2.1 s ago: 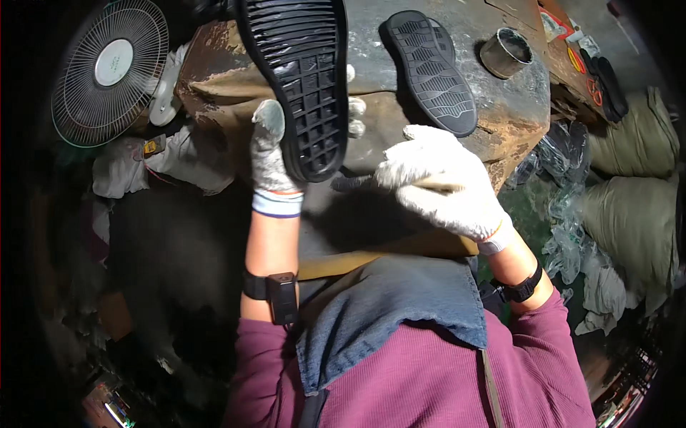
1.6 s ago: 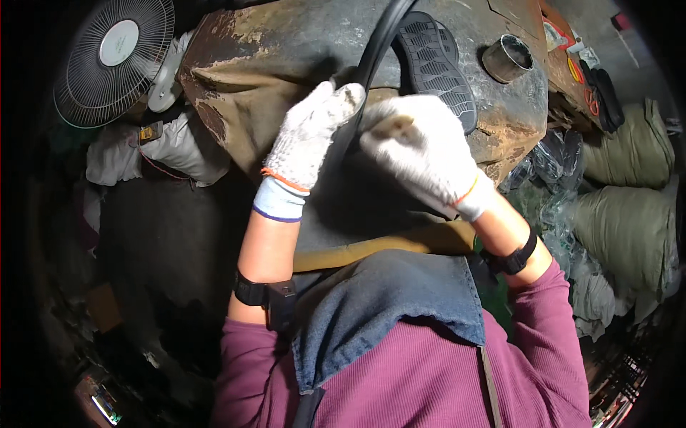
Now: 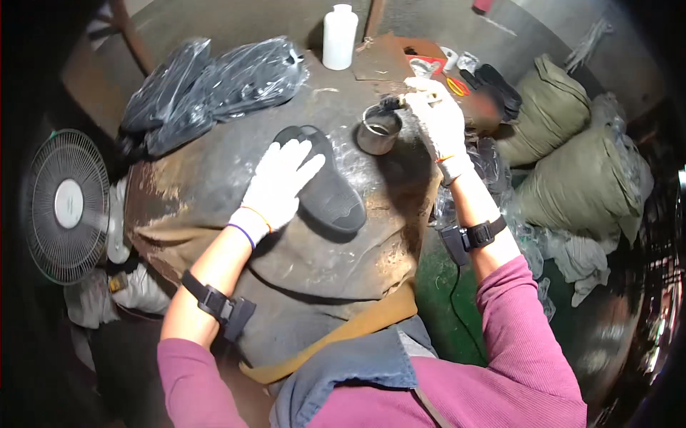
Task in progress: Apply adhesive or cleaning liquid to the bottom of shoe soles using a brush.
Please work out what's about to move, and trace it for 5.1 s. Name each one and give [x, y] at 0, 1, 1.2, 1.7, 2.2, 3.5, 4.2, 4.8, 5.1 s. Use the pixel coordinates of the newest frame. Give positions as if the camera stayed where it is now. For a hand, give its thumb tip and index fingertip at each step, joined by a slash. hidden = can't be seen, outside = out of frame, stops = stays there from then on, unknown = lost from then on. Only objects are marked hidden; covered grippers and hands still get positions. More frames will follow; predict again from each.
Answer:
black rubber shoe sole: [318, 187] [232, 85] [293, 130] [331, 188] [298, 163] [312, 207] [306, 215] [250, 188] [268, 181]
wooden-handled brush: [407, 101] [407, 103] [438, 94] [354, 121] [334, 236] [358, 128] [319, 170] [318, 273] [314, 250]
left hand: [293, 191]/[320, 158] [200, 132]/[254, 114] [254, 151]/[311, 135] [282, 190]/[338, 186] [258, 171]/[310, 166] [267, 215]/[321, 202] [268, 218]/[315, 199] [212, 209]/[288, 182] [241, 210]/[280, 193]
right hand: [408, 100]/[409, 88] [411, 102]/[412, 99] [439, 99]/[435, 91] [363, 123]/[355, 114] [352, 241]/[341, 228] [358, 137]/[355, 128] [323, 182]/[314, 169] [339, 288]/[321, 274] [322, 253]/[313, 249]

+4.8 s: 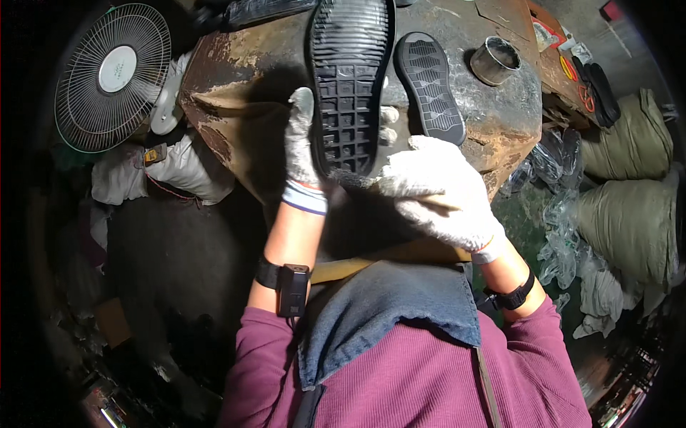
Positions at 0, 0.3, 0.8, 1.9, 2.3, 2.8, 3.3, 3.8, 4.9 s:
black rubber shoe sole: [349, 83] [368, 79] [358, 99] [332, 123] [266, 115] [320, 107] [89, 338] hidden hidden
black rubber shoe sole: [431, 89] [431, 89] [431, 89] [431, 89] [431, 89] [431, 89] [431, 89] [431, 89] [391, 70]
wooden-handled brush: [384, 186] [389, 163] [409, 94] [342, 172] [370, 185] [338, 179] [476, 107] [476, 93] [489, 66]
left hand: [291, 93]/[380, 88] [325, 101]/[366, 95] [338, 122]/[349, 105] [287, 140]/[330, 120] [197, 153]/[297, 97] [308, 155]/[304, 96] [116, 374]/[86, 322] [345, 99]/[335, 77] [370, 102]/[372, 69]
right hand: [398, 207]/[387, 188] [397, 168]/[388, 161] [408, 96]/[404, 84] [343, 182]/[330, 168] [383, 188]/[372, 176] [337, 179]/[335, 166] [502, 115]/[488, 98] [501, 102]/[495, 80] [482, 64]/[483, 64]

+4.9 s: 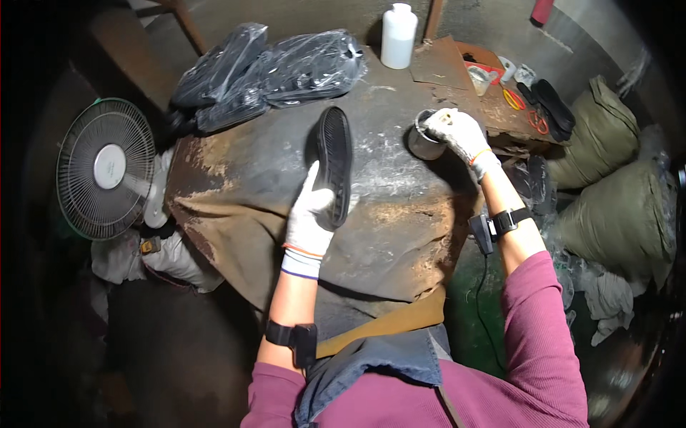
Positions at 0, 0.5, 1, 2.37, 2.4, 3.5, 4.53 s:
black rubber shoe sole: [334, 167] [340, 177] [369, 214] [350, 216] [350, 220] [338, 236] [316, 228]
wooden-handled brush: [437, 126] [473, 109] [405, 134] [396, 183] [397, 182] [373, 156] [332, 254]
left hand: [327, 196]/[328, 160] [302, 195]/[361, 178] [319, 213]/[378, 213] [309, 230]/[345, 227] [307, 233]/[345, 230] [297, 233]/[354, 229] [308, 242]/[339, 228]
right hand: [430, 127]/[432, 125] [487, 113]/[481, 108] [413, 135]/[406, 126] [394, 176]/[391, 171] [392, 183]/[389, 178] [369, 159]/[365, 145] [328, 264]/[318, 255]

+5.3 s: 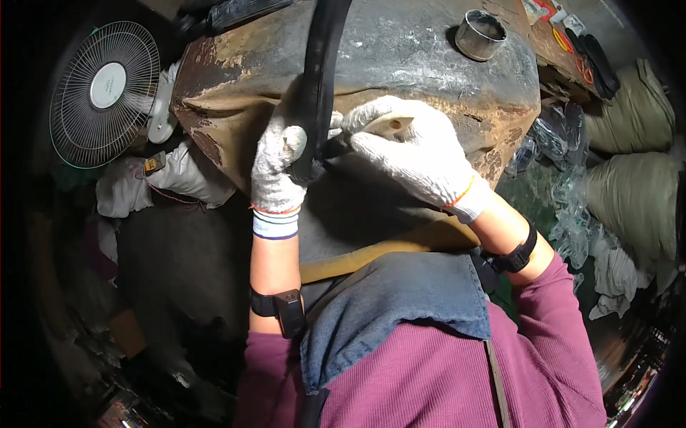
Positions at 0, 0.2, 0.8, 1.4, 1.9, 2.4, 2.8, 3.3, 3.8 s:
black rubber shoe sole: [317, 86] [317, 85] [334, 107] [347, 121] [341, 134] [291, 118] [147, 247] hidden hidden
wooden-handled brush: [364, 132] [355, 141] [382, 80] [352, 20] [361, 63] [316, 181] [394, 88] [393, 76] [538, 36]
left hand: [291, 131]/[309, 83] [301, 126]/[308, 88] [309, 140]/[336, 115] [299, 145]/[368, 127] [290, 146]/[364, 131] [264, 143]/[313, 119] [154, 282]/[153, 236] [249, 159]/[255, 144] [326, 156]/[339, 146]
right hand: [357, 145]/[351, 131] [343, 152]/[341, 135] [370, 80]/[369, 72] [345, 32]/[346, 21] [352, 71]/[346, 60] [334, 184]/[321, 169] [427, 83]/[416, 71] [438, 74]/[425, 63] [549, 57]/[543, 44]

